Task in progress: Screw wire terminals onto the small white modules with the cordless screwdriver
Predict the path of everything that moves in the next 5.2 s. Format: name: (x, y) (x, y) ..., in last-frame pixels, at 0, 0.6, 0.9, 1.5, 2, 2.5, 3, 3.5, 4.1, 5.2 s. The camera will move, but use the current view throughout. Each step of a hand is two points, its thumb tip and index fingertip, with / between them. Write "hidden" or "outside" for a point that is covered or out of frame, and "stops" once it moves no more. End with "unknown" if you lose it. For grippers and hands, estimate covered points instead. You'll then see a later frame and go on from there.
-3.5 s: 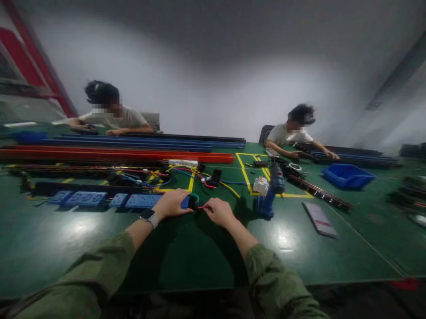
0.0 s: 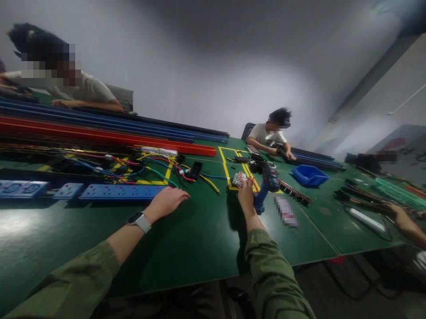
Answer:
blue cordless screwdriver: (265, 187) (265, 187) (265, 187) (265, 187) (265, 187) (265, 187) (265, 187) (262, 190) (225, 233) (218, 221)
small white module: hidden (207, 194) (200, 197) (197, 198) (203, 195) (205, 192) (205, 194) (205, 193) (203, 190) (201, 185)
left hand: (187, 198)/(189, 196) (188, 199)/(187, 199) (188, 200)/(188, 200) (189, 201)/(189, 202) (194, 196)/(196, 196) (200, 198)/(202, 193) (201, 196)/(200, 195) (201, 195)/(198, 195) (200, 192)/(198, 191) (198, 187)/(198, 186)

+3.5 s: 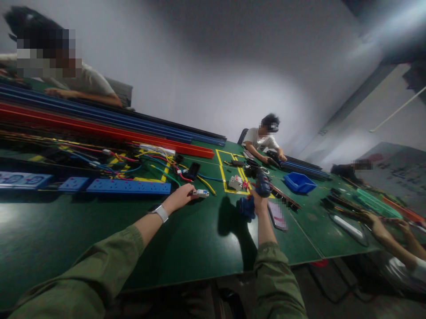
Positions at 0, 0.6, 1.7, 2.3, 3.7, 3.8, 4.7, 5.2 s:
blue cordless screwdriver: (257, 193) (223, 231) (216, 220) stops
small white module: (202, 193) (200, 191) (198, 186) stops
left hand: (198, 195)/(194, 195) (197, 192)/(195, 191) (195, 187)/(195, 186) stops
right hand: (252, 189)/(252, 185) (215, 217)/(215, 218) (206, 212)/(207, 207) (207, 214)/(207, 210) (207, 214)/(207, 211) (208, 213)/(207, 210) (208, 213)/(206, 208) (208, 213)/(208, 211)

